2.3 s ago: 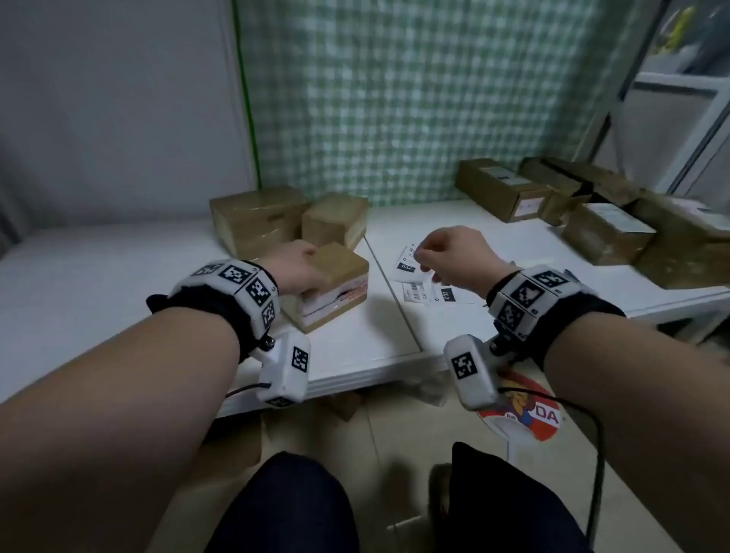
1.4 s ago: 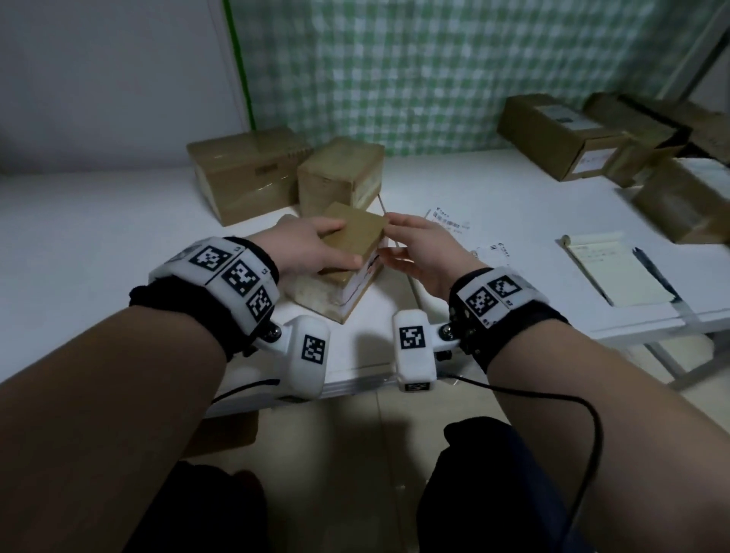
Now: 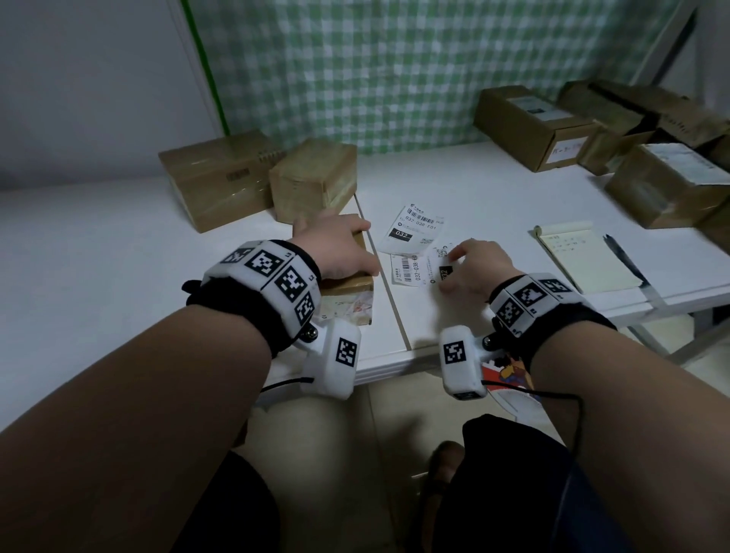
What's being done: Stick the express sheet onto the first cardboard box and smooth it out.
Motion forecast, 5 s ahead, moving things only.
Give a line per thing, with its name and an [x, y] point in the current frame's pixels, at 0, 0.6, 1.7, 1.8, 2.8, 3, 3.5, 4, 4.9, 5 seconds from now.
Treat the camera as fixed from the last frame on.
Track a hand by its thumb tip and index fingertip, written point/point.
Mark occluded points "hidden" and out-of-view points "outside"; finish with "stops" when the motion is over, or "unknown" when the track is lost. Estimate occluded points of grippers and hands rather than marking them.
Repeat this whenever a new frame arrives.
small cardboard box with pink-white taped sides: [342, 283] [334, 290] [309, 305] stops
white express sheet with barcode: [420, 269] [416, 275] [326, 200] [323, 203] [342, 220] [341, 220] [340, 218] [331, 214] [337, 217] [329, 227]
left hand: [381, 269]/[368, 225] [369, 273]/[358, 230] [310, 239]/[323, 206] [305, 247]/[316, 206] [340, 242]/[343, 229] [337, 238]/[339, 229] [338, 235]/[338, 231] [338, 233]/[337, 232] [290, 201]/[302, 209] [304, 198]/[315, 206]
right hand: [440, 288]/[448, 259] [448, 292]/[457, 294] [360, 254]/[362, 247] [357, 260]/[360, 252] [338, 246]/[342, 248] [337, 250]/[338, 248] [335, 247]/[336, 250] [336, 239]/[339, 248] [377, 216]/[374, 230] [356, 199]/[351, 221]

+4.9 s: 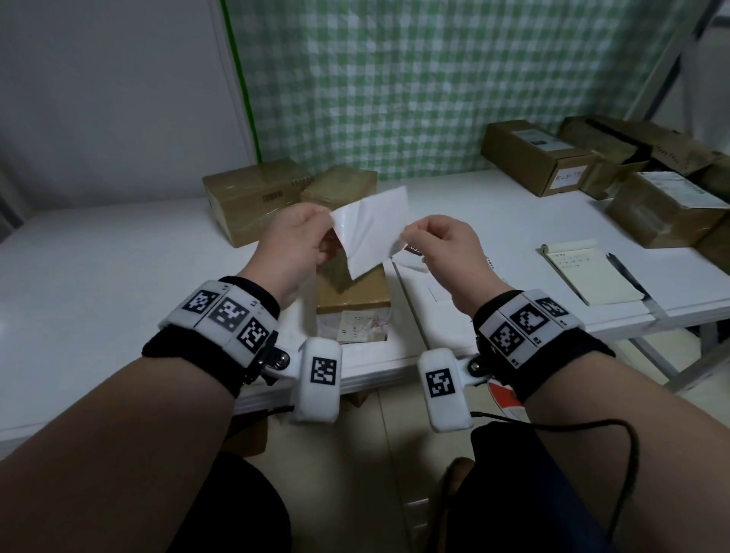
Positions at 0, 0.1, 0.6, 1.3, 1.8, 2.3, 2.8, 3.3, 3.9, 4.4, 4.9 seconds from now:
white express sheet with barcode: [371, 230] [365, 238] [379, 228] [367, 226] [368, 230] [364, 217] [363, 225] [368, 213] [361, 219] [351, 246] [349, 250]
left hand: [331, 216]/[343, 223] [344, 214]/[354, 221] [368, 206]/[374, 226] [377, 216]/[384, 240] [359, 227]/[358, 246] [357, 196]/[377, 225] [373, 250]/[375, 245] [350, 235]/[348, 228] [345, 251]/[347, 244] [332, 282]/[338, 269] [330, 287]/[337, 272]
right hand: [404, 230]/[401, 242] [388, 215]/[382, 234] [369, 230]/[390, 241] [368, 225]/[377, 244] [389, 234]/[397, 248] [373, 233]/[388, 251] [375, 242]/[379, 254] [401, 193]/[403, 219] [383, 253]/[384, 231] [373, 276]/[380, 255] [372, 273]/[377, 257]

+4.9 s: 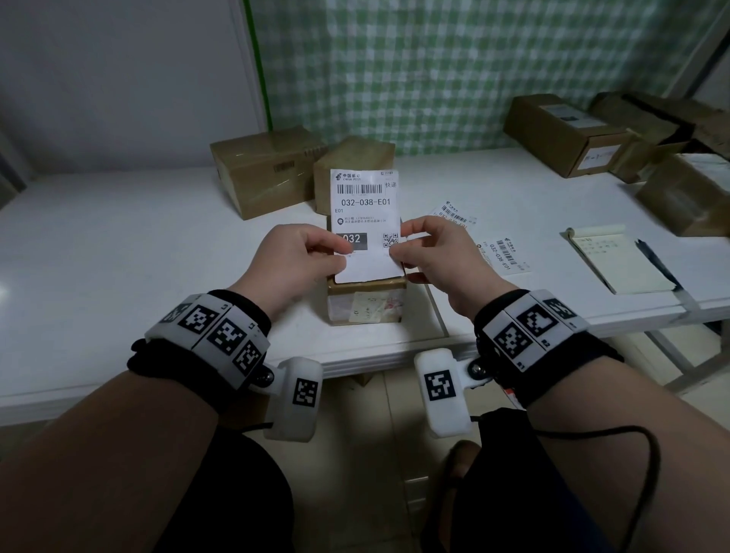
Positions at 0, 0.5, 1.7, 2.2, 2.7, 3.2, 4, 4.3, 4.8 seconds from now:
small cardboard box with pink-white taped sides: [366, 284] [366, 284] [363, 286] [360, 288] [354, 295] [361, 300] stops
white express sheet with barcode: [366, 225] [367, 226] [362, 231] [363, 235] [355, 228] [349, 236] [372, 246] [369, 252] [377, 253]
left hand: [345, 263]/[354, 248] [343, 264]/[355, 253] [372, 277]/[352, 261] [333, 277]/[339, 246] [388, 300]/[350, 249] [341, 317]/[340, 263] [380, 303]/[346, 232] [370, 309]/[348, 233] [395, 316]/[365, 253]
right hand: [390, 250]/[396, 233] [390, 253]/[393, 236] [367, 270]/[391, 232] [389, 277]/[396, 231] [381, 266]/[371, 249] [353, 241]/[350, 253] [415, 244]/[403, 239] [442, 244]/[424, 241] [398, 250]/[408, 225]

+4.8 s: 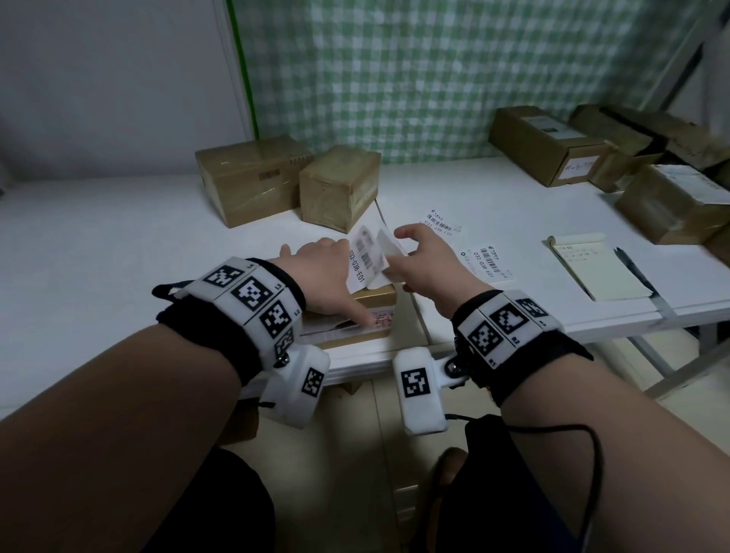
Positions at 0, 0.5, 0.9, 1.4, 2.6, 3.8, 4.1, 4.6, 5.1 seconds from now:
white express sheet with barcode: [360, 261] [368, 267] [368, 269] [369, 271] [343, 271] [336, 277] [336, 278] [337, 277] [328, 279]
translucent white backing paper: [389, 247] [396, 248] [407, 265] [442, 267] hidden hidden hidden hidden hidden
left hand: [378, 324]/[349, 262] [399, 319]/[361, 255] [398, 319]/[363, 248] [399, 317]/[363, 248] [348, 313]/[317, 234] [333, 319]/[317, 264] [335, 321]/[316, 261] stops
right hand: [381, 258]/[392, 233] [391, 261]/[392, 238] [413, 268]/[413, 246] [457, 261]/[461, 244] [384, 202]/[374, 192] [350, 225]/[352, 212] [362, 218]/[361, 227] [360, 225]/[367, 214] [330, 241]/[344, 211]

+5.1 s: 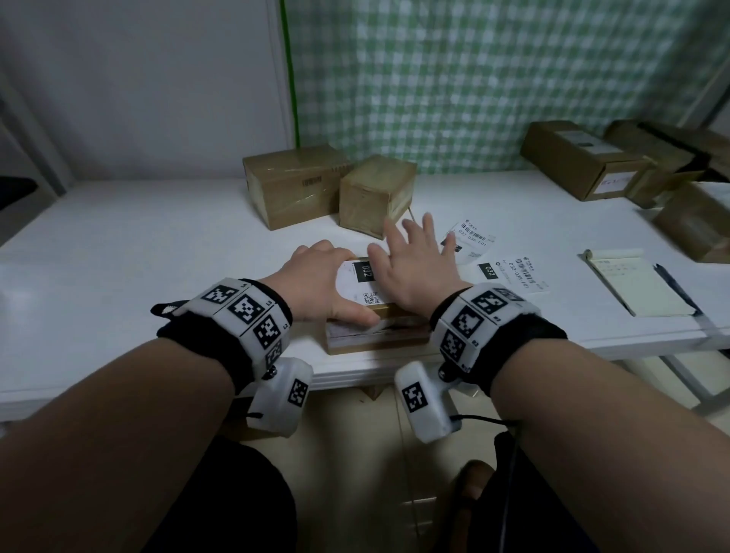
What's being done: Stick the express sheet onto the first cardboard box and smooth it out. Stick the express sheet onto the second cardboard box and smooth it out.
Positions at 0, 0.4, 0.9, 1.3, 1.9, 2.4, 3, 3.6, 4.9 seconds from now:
small cardboard box with pink-white taped sides: [379, 308] [375, 307] [383, 304] [389, 308] [388, 309] [379, 307] [382, 306] [408, 208] [435, 179]
white express sheet with barcode: [371, 282] [369, 286] [381, 282] [405, 293] [401, 290] [384, 283] [382, 283] [401, 188] [435, 165]
left hand: [378, 321]/[357, 259] [377, 323]/[359, 264] [382, 319]/[361, 263] [437, 256]/[402, 228] [428, 250]/[393, 227] [383, 228]/[355, 224] [372, 335]/[364, 254] [415, 235]/[357, 188] [394, 204]/[357, 174]
right hand: [375, 245]/[387, 218] [363, 241]/[370, 217] [405, 259]/[406, 257] [419, 273]/[409, 278] [423, 264]/[412, 269] [427, 281]/[417, 279] [413, 253]/[397, 280] [405, 210]/[394, 236] [467, 213]/[469, 217]

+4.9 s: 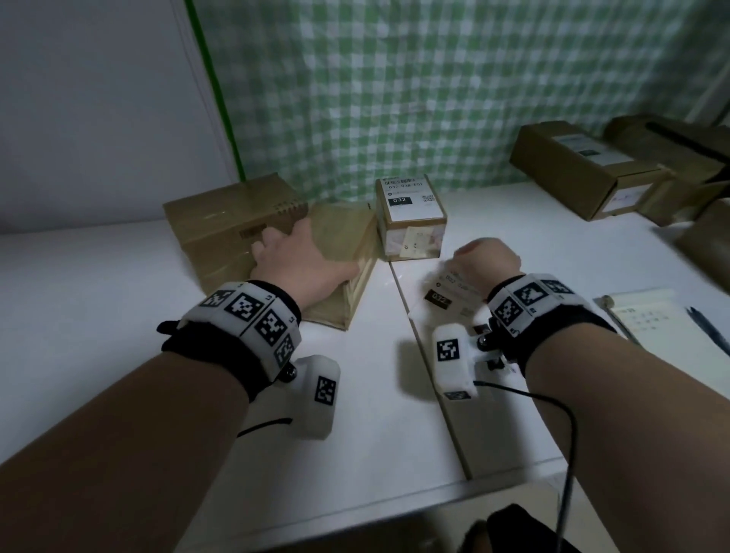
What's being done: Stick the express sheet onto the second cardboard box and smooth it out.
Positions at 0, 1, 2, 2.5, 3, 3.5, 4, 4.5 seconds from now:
plain taped cardboard box: [338, 262] [336, 357] [332, 402] stops
white express sheet with barcode: [454, 292] [441, 302] [368, 294] [334, 287] [328, 331] [330, 338] [332, 340] [337, 346]
left hand: [359, 265]/[311, 221] [380, 360]/[331, 308] [347, 286]/[346, 268] [304, 330]/[315, 305] [344, 366]/[351, 345] [352, 359]/[358, 352] [350, 360]/[357, 356] [346, 359]/[351, 359]
right hand: [455, 256]/[458, 257] [440, 313]/[444, 327] [398, 298]/[393, 294] [366, 340]/[373, 314] [359, 366]/[353, 339] [360, 371]/[360, 333] [360, 375]/[360, 322] [365, 357]/[353, 330]

